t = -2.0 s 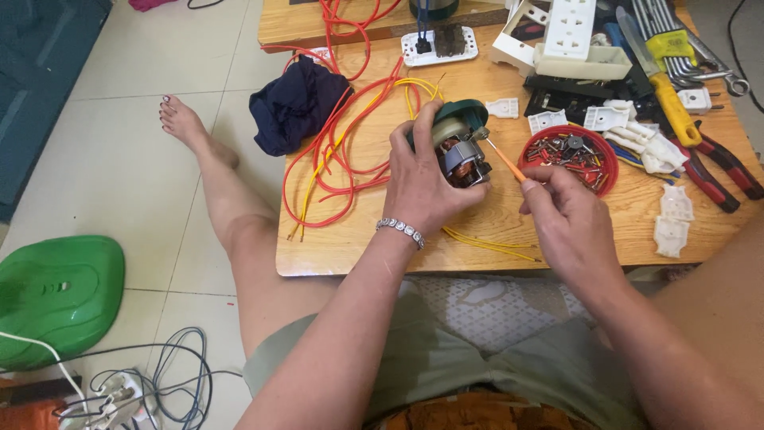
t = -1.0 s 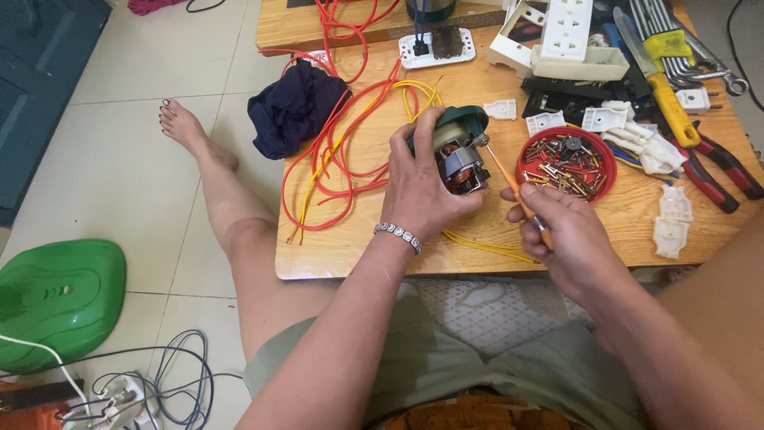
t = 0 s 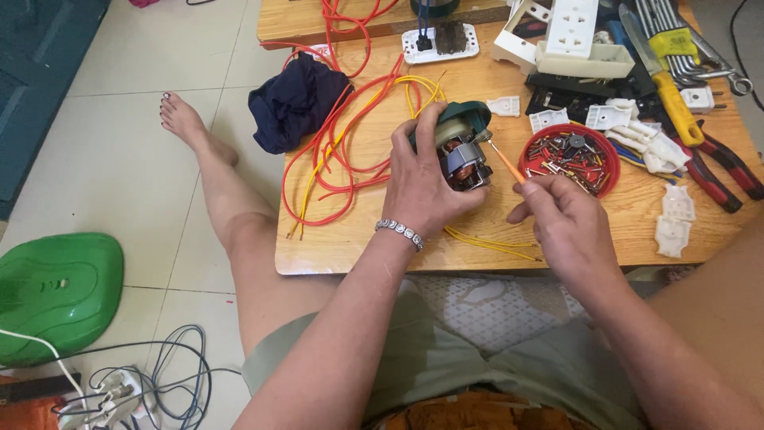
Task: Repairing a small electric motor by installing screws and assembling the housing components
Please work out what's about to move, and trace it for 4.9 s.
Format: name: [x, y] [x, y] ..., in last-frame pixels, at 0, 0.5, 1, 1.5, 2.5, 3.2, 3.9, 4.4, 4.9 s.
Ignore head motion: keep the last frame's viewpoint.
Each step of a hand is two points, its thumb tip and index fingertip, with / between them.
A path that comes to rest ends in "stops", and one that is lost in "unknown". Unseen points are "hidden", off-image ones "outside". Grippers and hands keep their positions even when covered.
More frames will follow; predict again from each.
orange screwdriver: [517, 177] [520, 175] [514, 175] [521, 195] [524, 199] [509, 173] [520, 194] [511, 180] [507, 174]
right hand: [529, 187]/[517, 191] [522, 192]/[527, 182] [520, 188]/[512, 189] [530, 180]/[504, 201] [529, 178]/[508, 192] [518, 178]/[510, 172] [525, 175]/[502, 179] [509, 191]/[505, 161] [515, 184]/[505, 163]

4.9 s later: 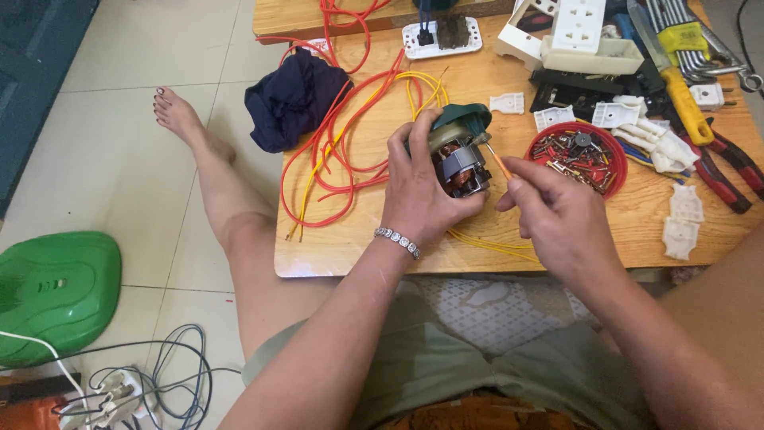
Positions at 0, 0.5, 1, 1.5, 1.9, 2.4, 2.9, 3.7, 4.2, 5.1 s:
small electric motor with green cap: [461, 149] [459, 149] [457, 149] [457, 151] [457, 151] [460, 154] [458, 151] [453, 150] [460, 133] [476, 146]
orange screwdriver: [507, 176] [524, 204] [506, 179] [502, 176] [507, 190] [517, 210] [523, 199] [514, 192] [516, 216] [526, 154]
left hand: [477, 193]/[432, 111] [477, 192]/[431, 110] [476, 191]/[427, 110] [475, 193]/[430, 111] [480, 195]/[433, 106] [477, 198]/[438, 107] [476, 194]/[435, 107] [480, 186]/[426, 103] [507, 166]/[413, 109] [495, 190]/[441, 103]
right hand: [516, 186]/[506, 164] [512, 183]/[500, 161] [509, 191]/[500, 163] [510, 187]/[497, 170] [515, 179]/[491, 171] [510, 180]/[503, 179] [517, 170]/[504, 177] [502, 162]/[494, 174] [506, 153]/[479, 176] [467, 184]/[513, 120]

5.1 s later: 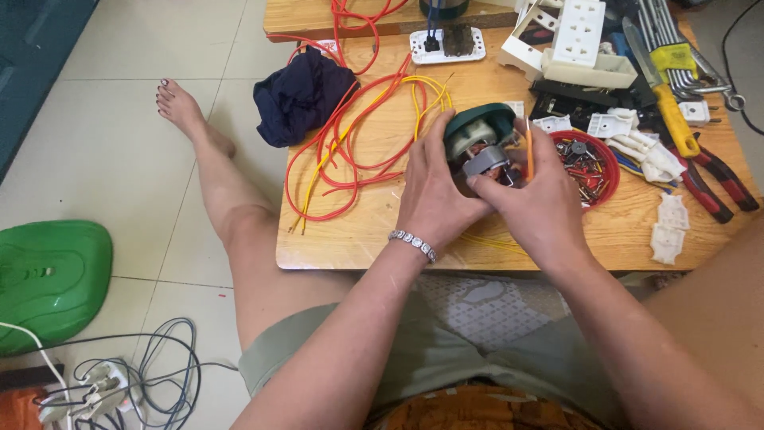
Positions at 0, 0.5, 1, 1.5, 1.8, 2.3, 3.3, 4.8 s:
small electric motor with green cap: [482, 146] [470, 152] [468, 147] [463, 139] stops
orange screwdriver: [530, 155] [540, 170] [525, 195] [517, 181] [513, 177] [515, 178] [515, 175] [525, 180]
left hand: [499, 189]/[451, 102] [498, 191]/[445, 104] [497, 191]/[439, 111] [493, 180]/[435, 99] stops
right hand: [472, 182]/[518, 122] [497, 188]/[527, 142] [524, 214]/[525, 177] [523, 198]/[520, 177] [522, 194]/[516, 176] [521, 191]/[516, 174] [522, 187]/[513, 172] [516, 188]/[523, 175]

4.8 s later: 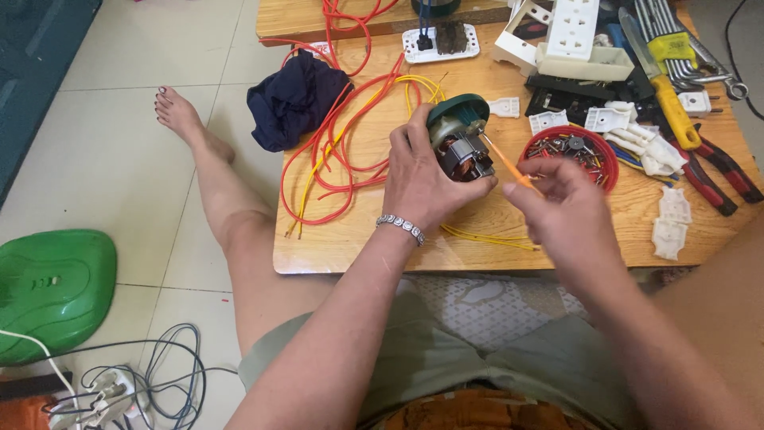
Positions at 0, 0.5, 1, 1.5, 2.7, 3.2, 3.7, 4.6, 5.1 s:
orange screwdriver: [521, 178] [524, 197] [525, 192] [524, 194] [513, 175] [506, 161] [512, 170] [529, 183] [504, 162]
right hand: [512, 186]/[518, 172] [525, 174]/[517, 179] [511, 175]/[518, 170] [527, 172]/[512, 173] [505, 186]/[509, 163] [517, 172]/[514, 170] [511, 184]/[517, 171] [528, 162]/[513, 173] [515, 177]/[509, 162]

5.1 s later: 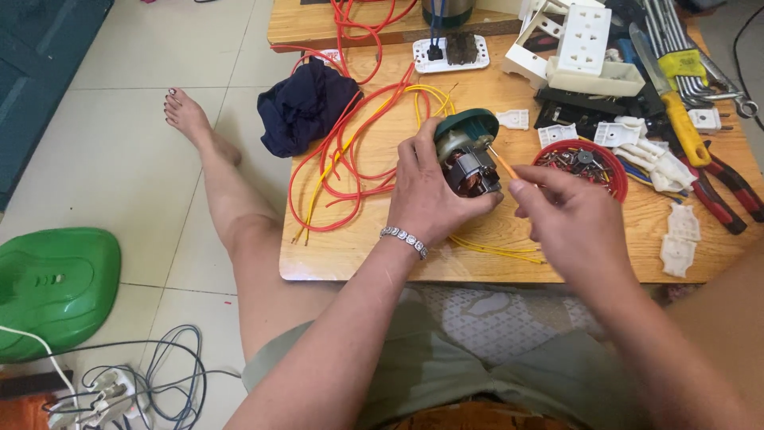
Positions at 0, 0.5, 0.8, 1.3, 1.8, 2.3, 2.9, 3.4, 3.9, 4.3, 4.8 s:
orange screwdriver: [511, 173] [511, 174] [530, 201] [533, 198] [528, 200] [509, 167] [537, 195] [533, 199] [518, 176] [510, 171] [528, 195]
right hand: [522, 188]/[515, 172] [526, 181]/[520, 179] [522, 180]/[518, 180] [529, 175]/[516, 180] [524, 173]/[513, 178] [519, 178]/[512, 175] [530, 173]/[524, 173] [524, 173]/[516, 187] [517, 193]/[513, 166] [525, 183]/[510, 162] [527, 180]/[509, 165]

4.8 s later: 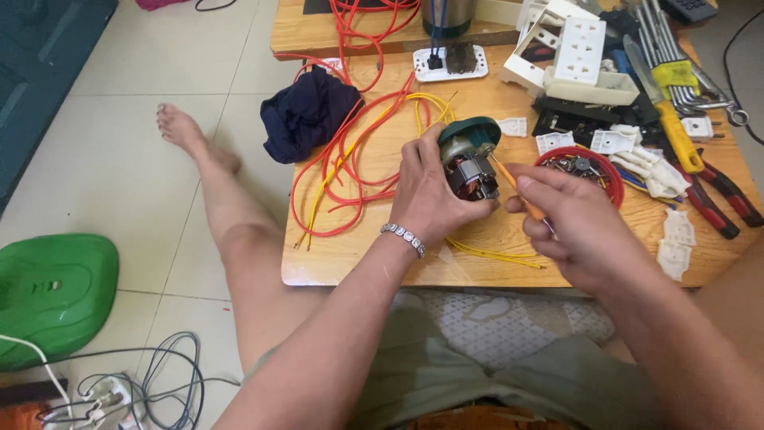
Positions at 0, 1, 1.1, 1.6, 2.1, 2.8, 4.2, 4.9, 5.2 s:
small electric motor with green cap: [470, 159] [469, 158] [469, 155] [466, 148] [465, 148] [463, 134] [456, 122] stops
orange screwdriver: [526, 201] [524, 194] [524, 190] [523, 186] [513, 173] [497, 155] [498, 159] [485, 146] [491, 153]
left hand: [490, 202]/[439, 124] [493, 201]/[439, 123] [492, 200]/[437, 122] [490, 192]/[437, 117] [479, 192]/[441, 105] [479, 171]/[441, 99] [484, 159]/[437, 92] [487, 162]/[437, 97] [482, 153]/[438, 94]
right hand: [526, 186]/[508, 171] [534, 188]/[522, 188] [536, 184]/[525, 193] [528, 172]/[512, 164] [512, 193]/[505, 169] [505, 167]/[493, 150] [499, 149]/[485, 139] [479, 158]/[476, 142] [482, 141]/[474, 134]

